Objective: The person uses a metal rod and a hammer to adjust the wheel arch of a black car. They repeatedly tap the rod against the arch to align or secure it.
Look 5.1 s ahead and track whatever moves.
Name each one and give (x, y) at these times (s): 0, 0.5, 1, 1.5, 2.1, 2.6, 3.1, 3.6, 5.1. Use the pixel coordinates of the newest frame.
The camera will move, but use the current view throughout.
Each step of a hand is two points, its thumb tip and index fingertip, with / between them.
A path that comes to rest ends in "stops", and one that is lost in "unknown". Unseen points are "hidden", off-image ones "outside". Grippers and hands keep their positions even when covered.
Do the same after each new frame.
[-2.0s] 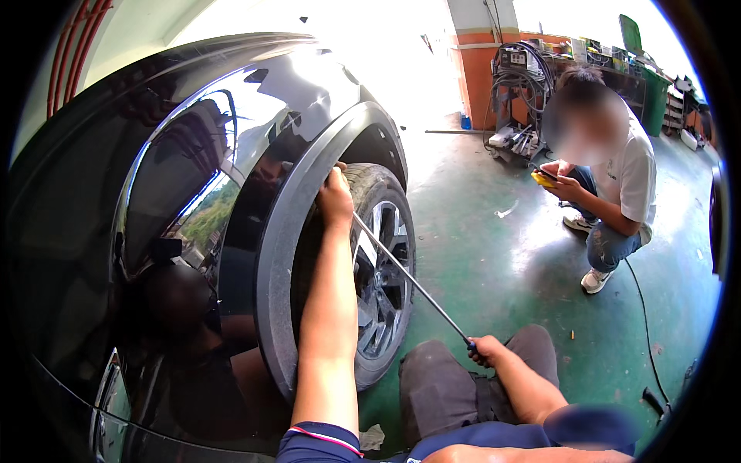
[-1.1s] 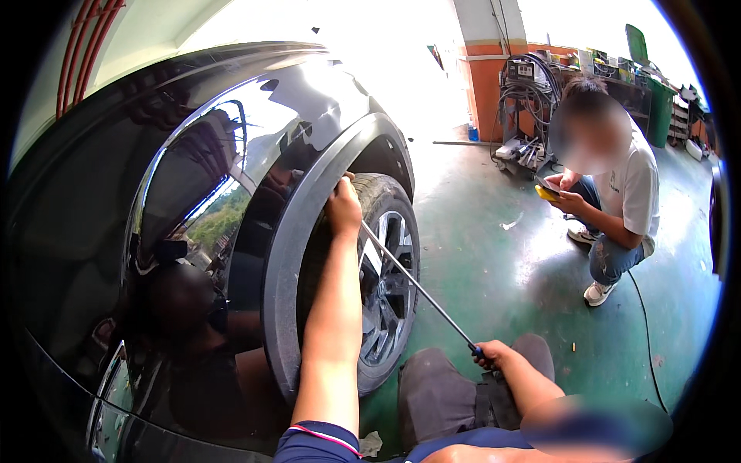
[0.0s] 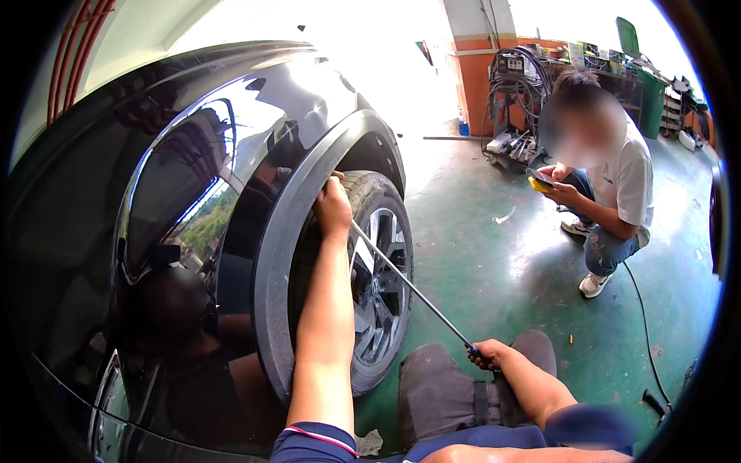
right hand: (470, 346)/(469, 352) (464, 346)/(465, 354) (459, 350)/(456, 358) (476, 343)/(477, 353) (455, 352)/(455, 363) (476, 340)/(475, 350) (466, 352)/(468, 362) stops

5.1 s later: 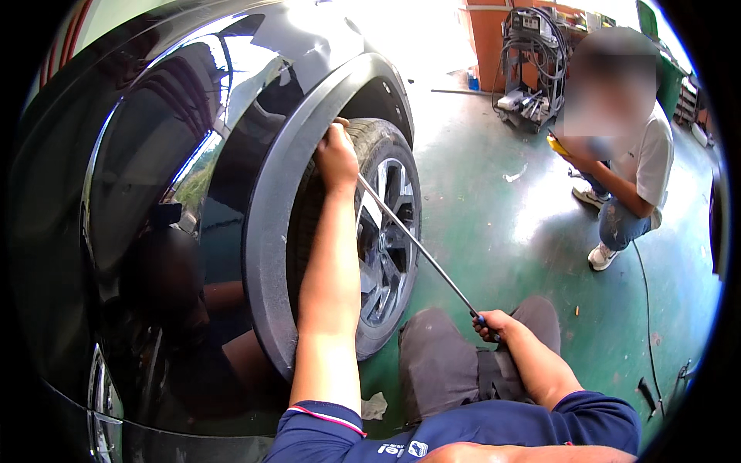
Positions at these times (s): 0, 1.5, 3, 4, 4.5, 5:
right hand: (476, 315)/(475, 321) (472, 319)/(471, 326) (462, 320)/(460, 330) (477, 318)/(478, 327) (475, 321)/(474, 329) (466, 321)/(464, 330)

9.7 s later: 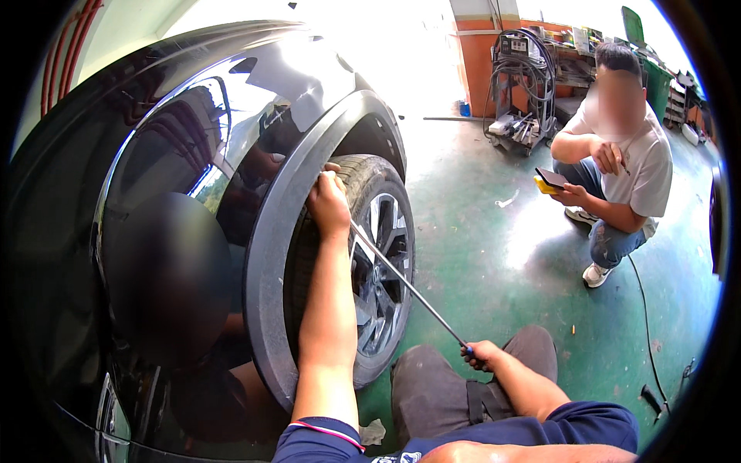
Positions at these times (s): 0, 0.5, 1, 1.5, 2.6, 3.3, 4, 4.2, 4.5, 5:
long metal rod with blue-black handle: (404, 280) (406, 281) (400, 284) (398, 284) (402, 281) (400, 282) (396, 285) (393, 282) (386, 288) (392, 283)
right hand: (465, 345)/(462, 354) (469, 346)/(468, 354) (461, 349)/(460, 358) (457, 353)/(455, 360) (461, 348)/(462, 355) (461, 349)/(461, 356) (455, 353)/(456, 361) (451, 355)/(451, 362) (439, 358)/(439, 365) (449, 351)/(450, 358)

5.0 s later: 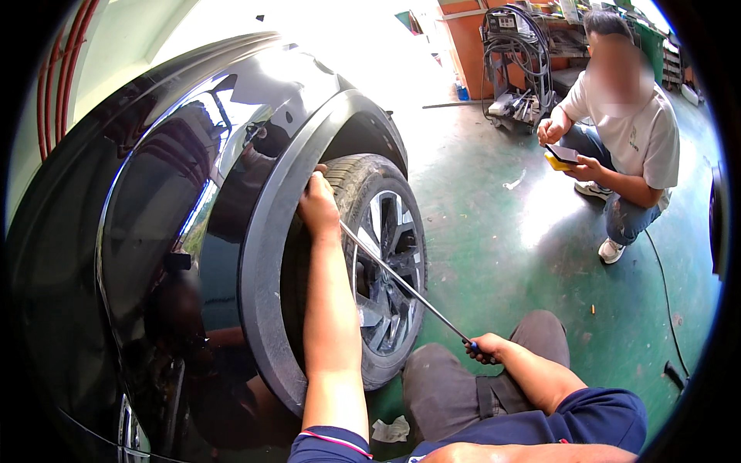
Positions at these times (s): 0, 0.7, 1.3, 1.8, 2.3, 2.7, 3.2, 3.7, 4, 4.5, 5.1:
long metal rod with blue-black handle: (401, 281) (395, 280) (400, 279) (399, 282) (399, 283) (407, 268) (417, 263) (412, 266) (415, 260) stops
right hand: (467, 342)/(468, 350) (462, 344)/(462, 353) (470, 341)/(473, 349) (466, 342)/(469, 351) (466, 344)/(467, 355) (483, 325)/(486, 334) (493, 316)/(494, 326) (483, 318)/(486, 330) (490, 312)/(491, 320) (484, 318)/(488, 330) (491, 315)/(489, 323)

